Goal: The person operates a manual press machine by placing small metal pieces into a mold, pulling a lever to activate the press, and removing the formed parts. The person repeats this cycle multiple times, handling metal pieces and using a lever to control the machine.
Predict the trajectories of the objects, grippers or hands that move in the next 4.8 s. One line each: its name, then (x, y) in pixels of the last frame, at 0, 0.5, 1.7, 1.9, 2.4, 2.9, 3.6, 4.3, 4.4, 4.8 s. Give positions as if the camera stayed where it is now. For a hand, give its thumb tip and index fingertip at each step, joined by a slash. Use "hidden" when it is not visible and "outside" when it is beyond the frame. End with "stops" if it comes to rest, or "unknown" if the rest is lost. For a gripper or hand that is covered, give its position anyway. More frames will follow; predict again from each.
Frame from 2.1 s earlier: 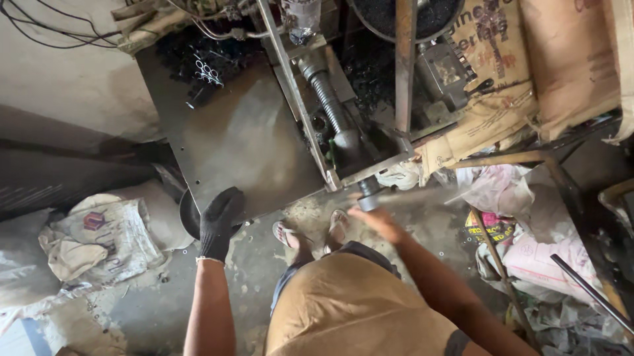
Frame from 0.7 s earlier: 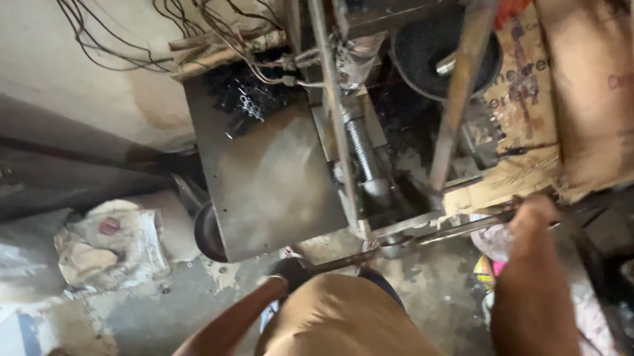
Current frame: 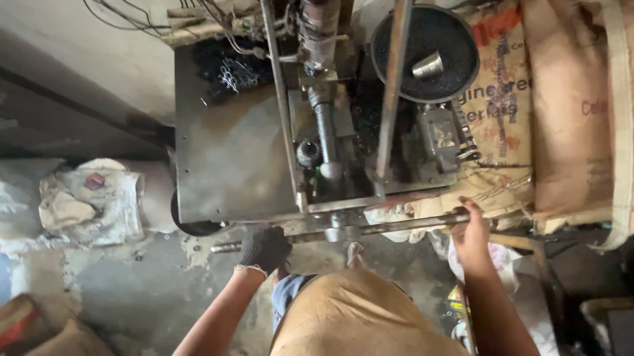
small black control lever: (469, 155) (460, 151) (453, 135) (452, 136) (450, 133) (453, 134) (450, 139) (456, 140) (454, 137) (459, 175)
left hand: (286, 241)/(279, 240) (286, 247)/(287, 246) (294, 252)/(285, 253) (293, 252)/(285, 254) (295, 254)/(282, 257) (296, 251)/(284, 253) (298, 252)/(286, 253) (297, 253)/(286, 257) (300, 252)/(289, 255) (299, 250)/(291, 249)
right hand: (469, 205)/(462, 202) (446, 143)/(449, 136) (442, 124)/(441, 119) (442, 124)/(441, 119) (441, 122)/(440, 117) (444, 121)/(443, 117) (451, 123)/(444, 118) (465, 121)/(462, 109) (462, 117)/(455, 109) (460, 165)/(455, 160)

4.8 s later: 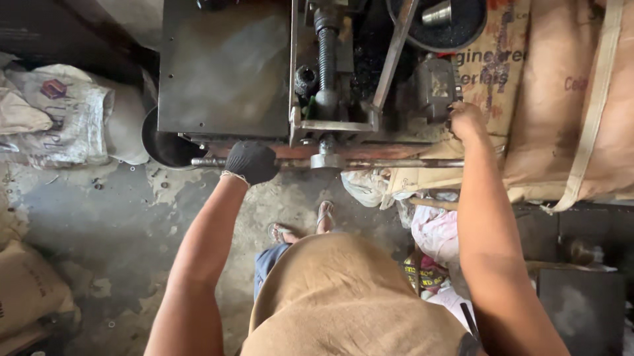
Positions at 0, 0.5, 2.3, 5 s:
steel crossbar handle of the clamp screw: (328, 162) (331, 163) (336, 164) (340, 174)
small black control lever: (455, 111) (455, 116) (446, 73) (446, 73)
left hand: (277, 165)/(268, 164) (277, 165)/(275, 158) (238, 147)/(228, 148) (243, 160)/(233, 157)
right hand: (454, 111)/(450, 108) (466, 113)/(464, 108) unknown

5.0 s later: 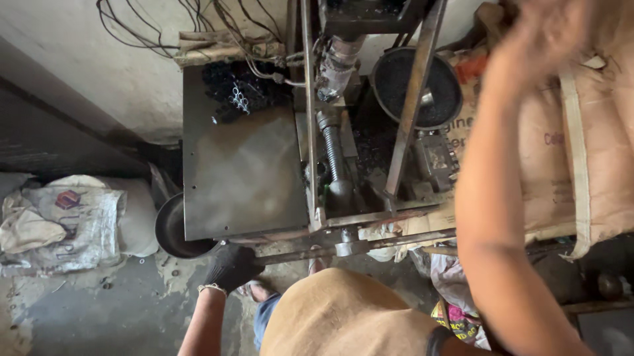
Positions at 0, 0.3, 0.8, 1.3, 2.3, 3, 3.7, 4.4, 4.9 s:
steel crossbar handle of the clamp screw: (350, 248) (355, 247) (371, 252) (349, 249) (349, 242) (361, 250) stops
grooved metal mold top half: hidden hidden hidden hidden hidden hidden (223, 185) (223, 172) (242, 183)
metal mold base with round cavities: hidden hidden hidden hidden hidden hidden (230, 193) (226, 193) (255, 193)
thin metal pick tool: hidden hidden hidden hidden (339, 177) (339, 185) (339, 193) (335, 190) (333, 184)
left hand: (261, 265)/(250, 264) (265, 266)/(251, 267) (272, 266)/(266, 268) (248, 232)/(250, 223) (263, 197)/(264, 187) (297, 113)/(280, 98) (231, 210)/(206, 176) (224, 176)/(231, 162) (252, 208)/(257, 162)
right hand: (549, 25)/(557, 19) (513, 190)/(511, 192) (549, 222)/(529, 229) (262, 259)/(264, 254) (458, 193)/(451, 189) (342, 118)/(339, 120) (331, 195)/(336, 190) (334, 194)/(337, 194) (333, 190)/(337, 190)

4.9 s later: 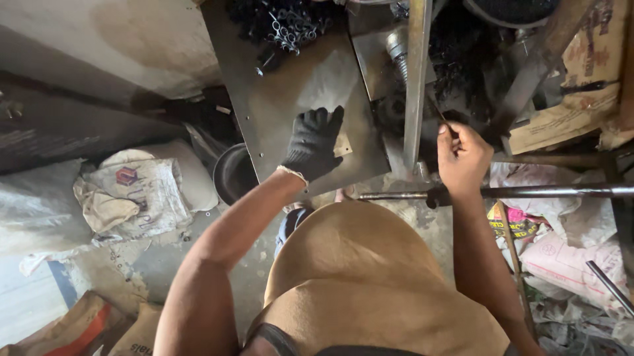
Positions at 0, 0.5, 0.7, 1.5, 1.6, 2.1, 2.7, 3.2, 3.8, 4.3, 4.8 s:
grooved metal mold top half: (325, 133) (315, 140) (296, 152) (291, 162) (290, 162) (293, 159) (295, 162) (309, 148) (348, 69) (371, 36) (377, 35)
metal mold base with round cavities: (337, 141) (322, 144) (322, 144) (322, 144) (322, 144) (322, 144) (322, 157) (321, 152) (357, 73) (377, 43) hidden
black molded cluster of rings: hidden hidden (317, 141) (321, 110) (312, 85) hidden hidden hidden hidden hidden hidden
thin metal pick tool: (445, 121) (442, 121) (451, 130) stops
left hand: (340, 159)/(339, 107) (333, 169)/(326, 120) (316, 173)/(282, 126) (309, 188)/(261, 146) (309, 188)/(263, 146) (309, 186)/(267, 144) (307, 187)/(274, 145) (310, 182)/(295, 140) (360, 88)/(335, 73) (371, 56)/(349, 32) (371, 48)/(361, 46)
right hand: (442, 127)/(446, 127) (442, 124)/(445, 121) (419, 145)/(419, 139) (335, 100)/(338, 101) (329, 72)/(338, 76) (334, 126)/(327, 106) (337, 175)/(314, 141) (336, 160)/(335, 127) (449, 134)/(456, 119) (447, 139)/(452, 132) (448, 143)/(457, 151)

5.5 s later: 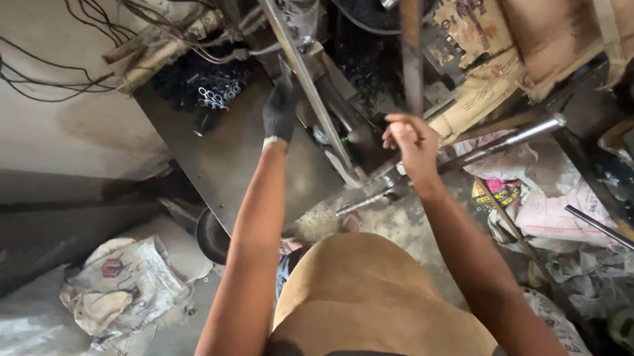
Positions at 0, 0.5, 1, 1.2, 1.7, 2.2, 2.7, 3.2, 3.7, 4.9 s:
steel crossbar handle of the clamp screw: (446, 167) (438, 166) (385, 196) (422, 166) (423, 180) (404, 174) (401, 172) (379, 186) (372, 183) (383, 184)
small black control lever: (477, 65) (477, 65) (477, 65) (477, 65) (477, 65) (477, 65) (477, 65) (477, 65) (442, 48) (439, 33)
left hand: (295, 94)/(288, 86) (266, 217)/(261, 204) (272, 227)/(269, 212) (288, 226)/(288, 214) (356, 234)/(347, 227) (327, 245)/(316, 247) (320, 235)/(312, 244) (339, 223)/(338, 223) (334, 225)/(334, 221) (352, 219)/(342, 225)
right hand: (394, 129)/(391, 123) (460, 162)/(466, 148) (372, 225)/(362, 222) (451, 152)/(447, 163) (568, 71)/(550, 85) (516, 78)/(495, 81) (487, 84)/(469, 88) (480, 69)/(477, 66) (419, 49)/(416, 42) (416, 31)/(415, 29)

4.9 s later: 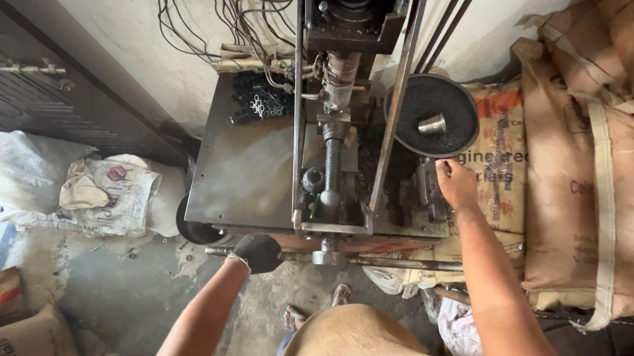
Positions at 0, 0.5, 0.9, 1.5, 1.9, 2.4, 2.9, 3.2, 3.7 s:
steel crossbar handle of the clamp screw: (332, 258) (332, 259) (332, 257) (333, 257) (335, 256) (337, 259) (338, 248) stops
small black control lever: (446, 169) (449, 168) (450, 166) (450, 167) (450, 170) (463, 171) (459, 205) (466, 206) (466, 207)
left hand: (281, 257)/(271, 256) (283, 257)/(269, 259) (282, 257)/(270, 258) (283, 257)/(272, 257) (286, 257)/(274, 255) (285, 257)/(275, 258) (289, 250)/(278, 249) (288, 251)/(279, 248) (281, 249)/(270, 244)
right hand: (438, 162)/(442, 162) (440, 161)/(442, 158) (442, 160)/(444, 157) (444, 161)/(445, 158) (447, 161)/(445, 160) (466, 159)/(463, 150) (456, 198)/(459, 200) (468, 204)/(464, 198) (466, 210)/(461, 204)

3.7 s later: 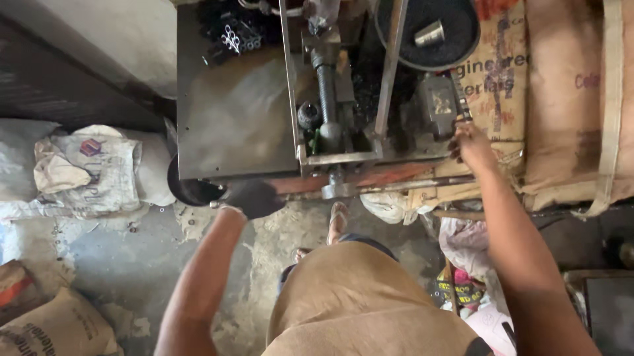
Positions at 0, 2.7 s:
steel crossbar handle of the clamp screw: (339, 191) (350, 200)

